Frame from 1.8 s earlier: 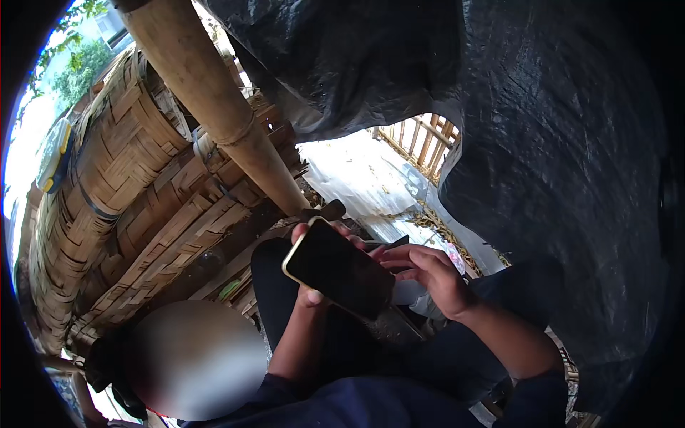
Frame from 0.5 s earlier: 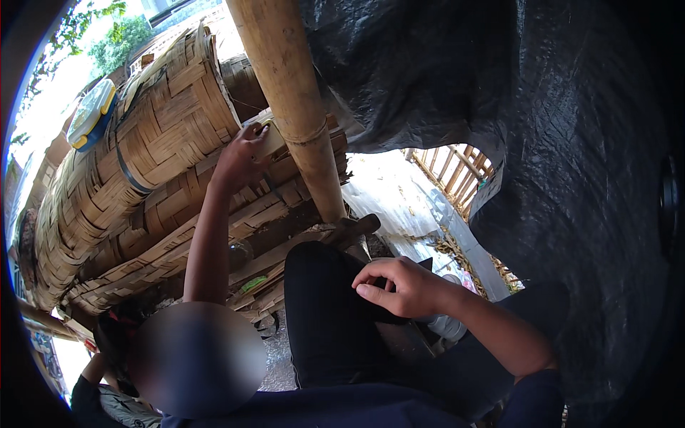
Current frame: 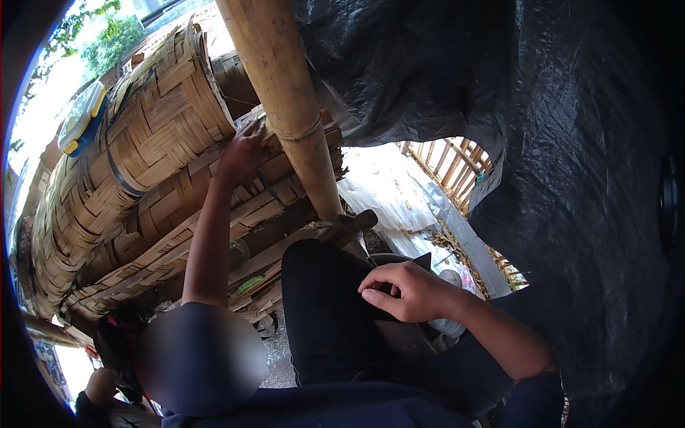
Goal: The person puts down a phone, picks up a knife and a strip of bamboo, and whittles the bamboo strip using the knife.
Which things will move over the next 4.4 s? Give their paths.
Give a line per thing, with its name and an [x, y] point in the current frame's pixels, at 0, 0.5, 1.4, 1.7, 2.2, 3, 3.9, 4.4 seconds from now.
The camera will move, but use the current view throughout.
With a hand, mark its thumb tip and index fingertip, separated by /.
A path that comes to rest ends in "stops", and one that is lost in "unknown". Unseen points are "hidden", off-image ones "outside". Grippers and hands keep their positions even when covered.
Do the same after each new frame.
smartphone in a pale yellow case: [255, 126] [257, 125] [254, 128] [253, 128] [224, 160] [384, 267] [275, 218] [283, 234]
left hand: [265, 141]/[267, 126] [267, 140]/[255, 118] [264, 144]/[256, 118] [264, 143]/[244, 112] [210, 141]/[200, 153] [379, 254]/[354, 219] [280, 241]/[255, 202] [281, 251]/[279, 242]
right hand: [368, 296]/[369, 292] [369, 296]/[370, 292] [374, 300]/[375, 296] [374, 299]/[376, 296] [370, 298]/[372, 292] [405, 300]/[406, 289] [399, 329]/[400, 297] [389, 332]/[390, 312]

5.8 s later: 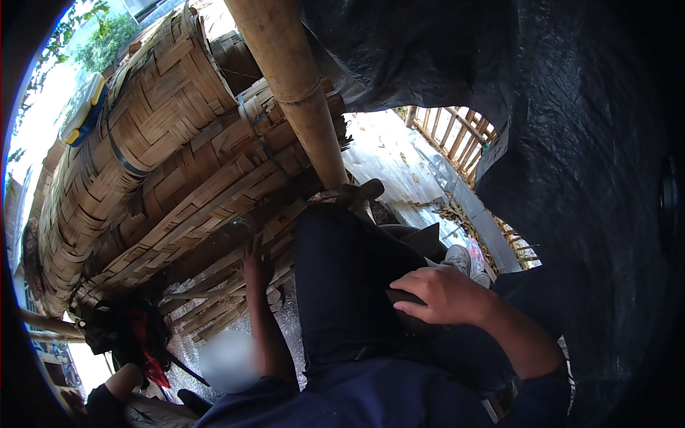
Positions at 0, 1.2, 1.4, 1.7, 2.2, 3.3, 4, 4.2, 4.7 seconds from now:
knife with a green handle: hidden [442, 246] [469, 231] [505, 215] [540, 213] [564, 201] [482, 224] [473, 218] [424, 225]
thin bamboo strip: hidden hidden hidden hidden [216, 232] [435, 216] [433, 217] [427, 213] [429, 222]
left hand: [274, 256]/[269, 241] [390, 290]/[397, 273] [273, 231]/[266, 219] [278, 245]/[277, 241] [211, 226]/[210, 220] [426, 199]/[420, 195] [418, 189]/[407, 213] [401, 175]/[398, 203] [408, 187]/[411, 203]
right hand: [401, 307]/[398, 287] [444, 254]/[424, 247] [461, 243]/[447, 231] [498, 220]/[483, 207] [531, 218]/[517, 204] [546, 213]/[555, 177] [479, 235]/[475, 232] [469, 224]/[468, 223] [429, 232]/[429, 235]

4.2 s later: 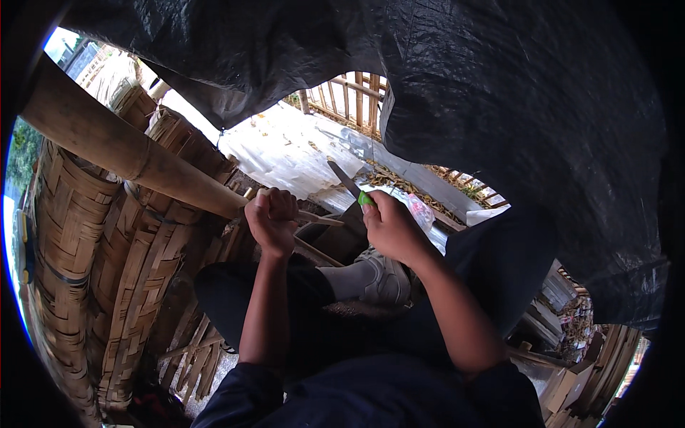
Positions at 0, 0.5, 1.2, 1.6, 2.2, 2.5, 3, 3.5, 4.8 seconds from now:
knife with a green handle: [362, 197] [321, 221] [423, 175] [537, 210] hidden hidden hidden [578, 229] hidden
thin bamboo strip: [305, 215] [302, 229] [320, 205] [384, 197] [360, 237] [353, 238] [362, 234] [367, 212] [333, 223]
left hand: [255, 193]/[273, 217] [258, 206]/[277, 216] [274, 192]/[289, 214] [470, 192]/[460, 196] [438, 267]/[429, 265] [429, 270]/[425, 266] [438, 249]/[439, 249] [382, 173]/[388, 186] [299, 182]/[331, 194]
right hand: [365, 203]/[366, 200] [327, 227]/[331, 228] [422, 190]/[430, 193] [535, 218]/[537, 225] [545, 241]/[545, 247] [544, 239]/[543, 246] [546, 246]/[543, 253] [570, 226]/[565, 234] [433, 252]/[443, 243]

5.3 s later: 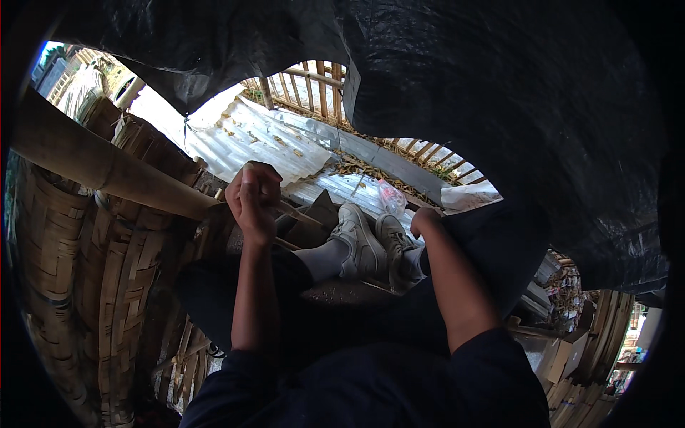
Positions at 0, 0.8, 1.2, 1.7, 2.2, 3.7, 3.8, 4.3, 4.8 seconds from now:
knife with a green handle: hidden [297, 196] [318, 180] [296, 194] [285, 210] [277, 226] [281, 225] [311, 185] [309, 185]
thin bamboo strip: [289, 210] [273, 207] [272, 196] [273, 195] [265, 205] stops
left hand: [241, 170]/[275, 178] [219, 199]/[245, 206] [224, 187]/[245, 204] [229, 188]/[247, 192] [225, 220]/[236, 196] [212, 189]/[222, 179] [217, 187]/[227, 174] [220, 203]/[237, 207] [215, 196]/[243, 202]
right hand: [417, 229]/[424, 222] [303, 202]/[305, 208] [323, 186]/[323, 193] [307, 198]/[307, 201] [294, 219]/[295, 219] [283, 238]/[291, 236] [288, 239]/[295, 237] [313, 191]/[318, 196] [314, 191]/[317, 198]

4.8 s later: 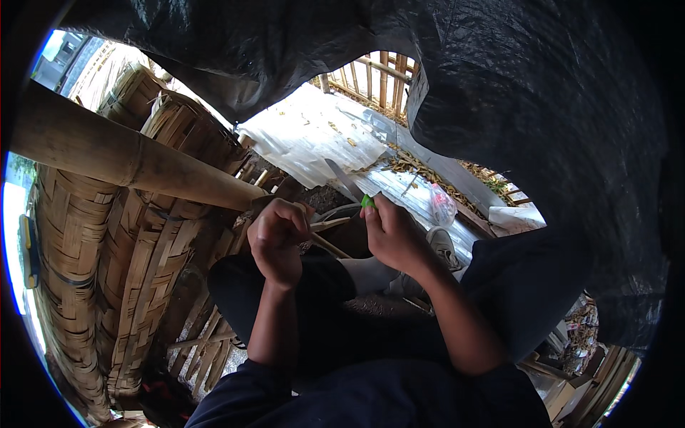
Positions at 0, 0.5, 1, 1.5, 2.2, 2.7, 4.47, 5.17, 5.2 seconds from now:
knife with a green handle: [365, 200] [392, 167] [385, 199] [394, 223] [397, 218] hidden [385, 153] [377, 191] [376, 189]
thin bamboo strip: [316, 227] [312, 231] [304, 222] [307, 215] [297, 212] [300, 217] [296, 232] [314, 234] [315, 234]
left hand: [259, 217]/[291, 223] [247, 232]/[281, 255] [236, 233]/[272, 257] [238, 229]/[272, 256] [211, 236]/[252, 263] [216, 232]/[254, 258] [223, 232]/[270, 244] [241, 255]/[284, 259] [242, 254]/[284, 258]
right hand: [371, 208]/[371, 214] [381, 176]/[389, 180] [375, 220]/[387, 204] [371, 212]/[385, 221] [374, 212]/[387, 218] [391, 208]/[391, 236] [378, 164]/[387, 172] [386, 205]/[385, 206] [383, 202]/[381, 203]

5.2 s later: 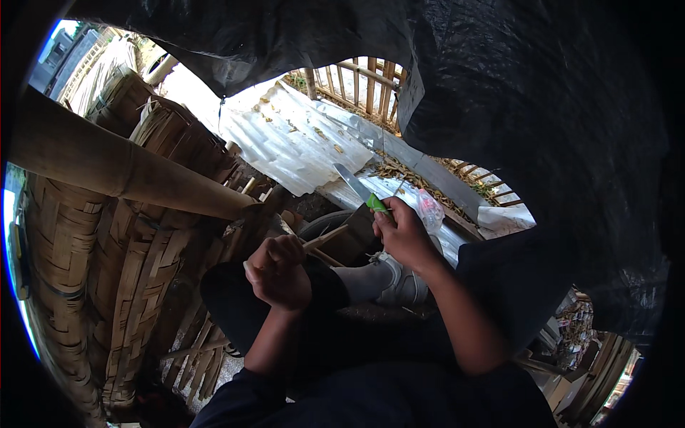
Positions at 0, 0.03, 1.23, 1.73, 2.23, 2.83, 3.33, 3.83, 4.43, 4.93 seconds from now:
knife with a green handle: [369, 200] [368, 198] [329, 238] [318, 204] [298, 210] [329, 213] [375, 233] [344, 245] [400, 210] [357, 244]
thin bamboo strip: [312, 244] [313, 244] [303, 233] [294, 224] [273, 230] [310, 229] [358, 243] [340, 287] [337, 288] [340, 263]
left hand: [241, 267]/[282, 269] [241, 266]/[282, 269] [230, 241]/[257, 254] [192, 303]/[198, 285] [256, 350]/[245, 341] [258, 340]/[251, 332] [217, 351]/[208, 338] [354, 321]/[350, 291] [310, 290]/[329, 274] [284, 259]/[311, 282]
right hand: [379, 213]/[377, 214] [375, 211]/[373, 211] [336, 247]/[342, 245] [306, 229]/[318, 224] [293, 235]/[302, 226] [314, 238]/[323, 233] [357, 260]/[366, 253] [344, 284]/[357, 268] [404, 219]/[402, 227] [367, 251]/[364, 253]

